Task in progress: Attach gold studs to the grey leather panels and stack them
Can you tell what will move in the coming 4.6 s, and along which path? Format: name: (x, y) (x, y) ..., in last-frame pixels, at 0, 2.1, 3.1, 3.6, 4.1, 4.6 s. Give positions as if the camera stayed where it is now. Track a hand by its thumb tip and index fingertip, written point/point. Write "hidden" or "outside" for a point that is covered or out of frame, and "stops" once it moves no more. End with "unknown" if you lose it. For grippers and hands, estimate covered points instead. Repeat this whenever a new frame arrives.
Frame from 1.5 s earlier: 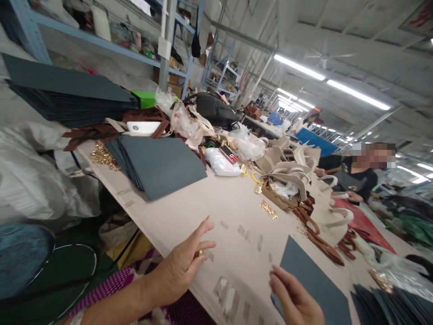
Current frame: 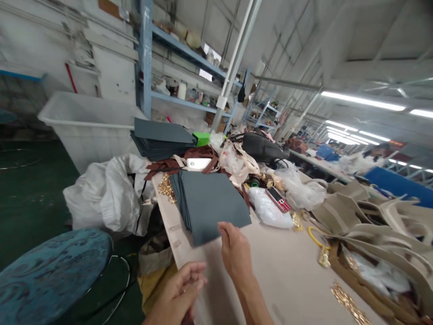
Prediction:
grey leather panel: (214, 204) outside (273, 316) (270, 309) outside (276, 322)
left hand: (204, 278)/(205, 269) outside/(252, 310) unknown
right hand: (225, 231)/(218, 229) (308, 321)/(299, 314) unknown

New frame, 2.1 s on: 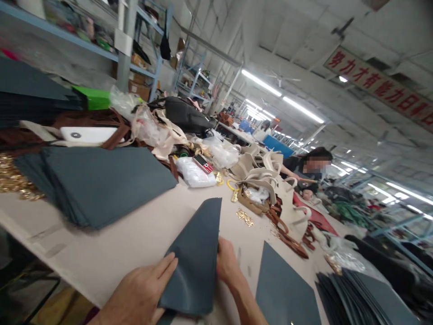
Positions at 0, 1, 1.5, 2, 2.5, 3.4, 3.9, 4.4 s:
grey leather panel: (194, 260) (192, 254) (190, 251) (194, 264) (196, 258) (192, 266) (245, 269) (286, 281)
gold stud: hidden hidden hidden hidden hidden (173, 262) (238, 261) hidden

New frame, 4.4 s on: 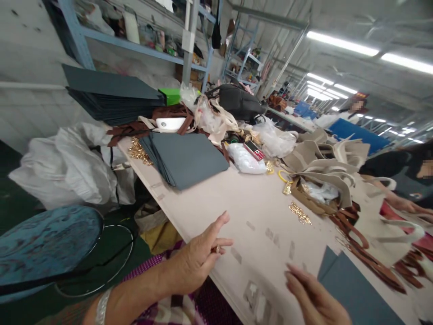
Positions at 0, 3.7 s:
grey leather panel: (189, 158) (246, 232)
left hand: (218, 251)/(228, 215) (206, 254)/(230, 236)
right hand: (289, 283)/(288, 271) (308, 222)/(304, 223)

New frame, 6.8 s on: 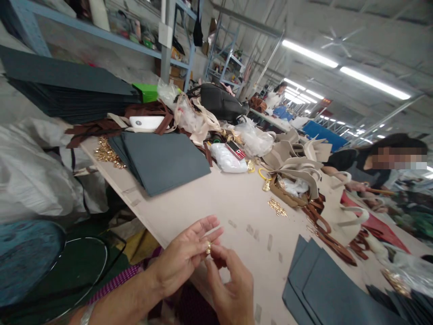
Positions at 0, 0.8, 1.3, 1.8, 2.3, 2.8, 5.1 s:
grey leather panel: (167, 161) (167, 161) (167, 161) (167, 161) (167, 161) (167, 184) (225, 233)
gold stud: (208, 247) (202, 236) (192, 226) (185, 223) hidden hidden hidden
left hand: (213, 244)/(215, 220) (201, 231)/(207, 215) (192, 225)/(197, 209) (185, 219)/(194, 206) (155, 201)/(160, 197) (126, 213)/(135, 219) (191, 256)/(211, 236)
right hand: (213, 262)/(209, 251) (204, 242)/(200, 234) (194, 231)/(189, 225) (184, 224)/(183, 223) (159, 213)/(149, 213) (171, 191)/(162, 198) (279, 213)/(281, 218)

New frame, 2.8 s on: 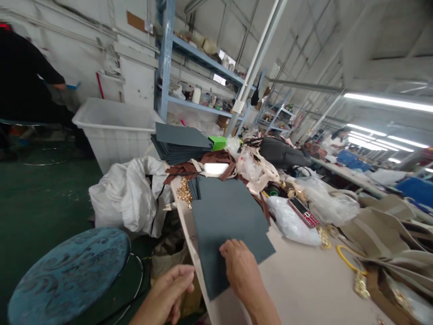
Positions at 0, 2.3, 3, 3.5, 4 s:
grey leather panel: (230, 239) outside outside outside outside
left hand: (195, 269)/(195, 274) outside outside outside outside
right hand: (232, 250)/(223, 255) outside outside outside outside

